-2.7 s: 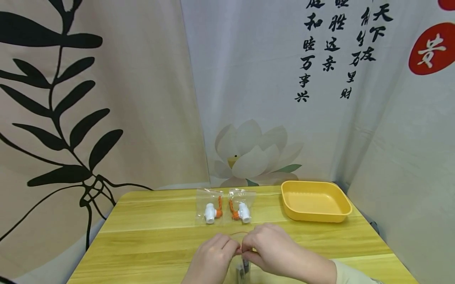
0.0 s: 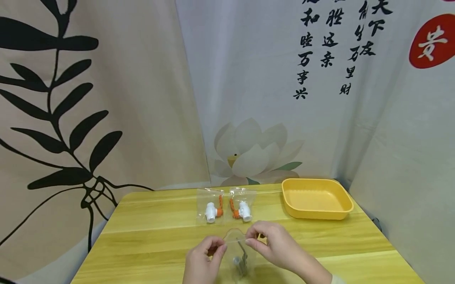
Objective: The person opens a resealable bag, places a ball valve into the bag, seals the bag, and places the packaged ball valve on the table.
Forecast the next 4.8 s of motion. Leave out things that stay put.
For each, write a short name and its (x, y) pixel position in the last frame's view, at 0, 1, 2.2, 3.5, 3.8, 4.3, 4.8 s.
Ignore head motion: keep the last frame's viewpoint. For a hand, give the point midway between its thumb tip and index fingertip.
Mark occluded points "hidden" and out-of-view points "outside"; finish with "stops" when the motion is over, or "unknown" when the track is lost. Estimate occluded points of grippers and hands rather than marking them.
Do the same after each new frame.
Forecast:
clear resealable bag with gray ball valve: (240, 258) (241, 252) (234, 246) stops
left hand: (223, 244) (218, 238) (222, 227) stops
right hand: (242, 241) (247, 235) (227, 227) (224, 230) stops

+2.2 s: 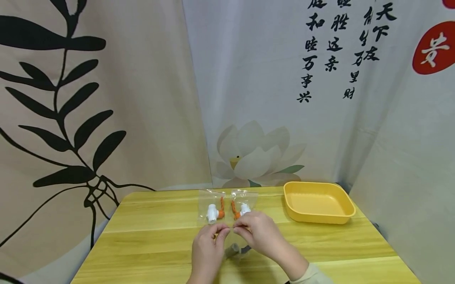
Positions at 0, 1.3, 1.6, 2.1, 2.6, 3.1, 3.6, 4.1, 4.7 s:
right hand: (229, 229) (226, 231) (225, 231) (225, 231) (226, 232) (226, 231) (222, 235) (220, 236) (223, 234)

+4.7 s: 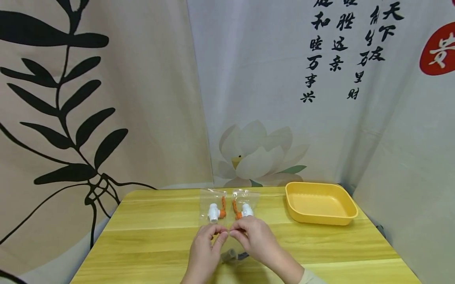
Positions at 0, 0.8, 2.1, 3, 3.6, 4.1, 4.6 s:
right hand: (225, 234) (226, 236) (230, 235) (232, 236) (233, 235) (239, 235) (238, 236)

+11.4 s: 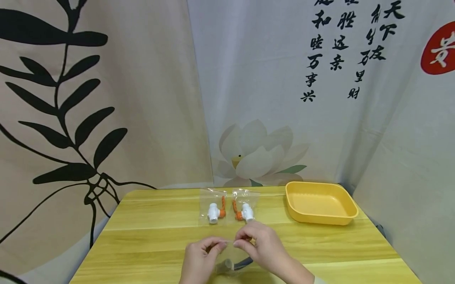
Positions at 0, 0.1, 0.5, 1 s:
clear resealable bag with gray ball valve: (231, 261) (226, 262) (197, 251) hidden
left hand: (223, 241) (218, 240) (190, 232) unknown
right hand: (231, 243) (233, 243) (254, 244) unknown

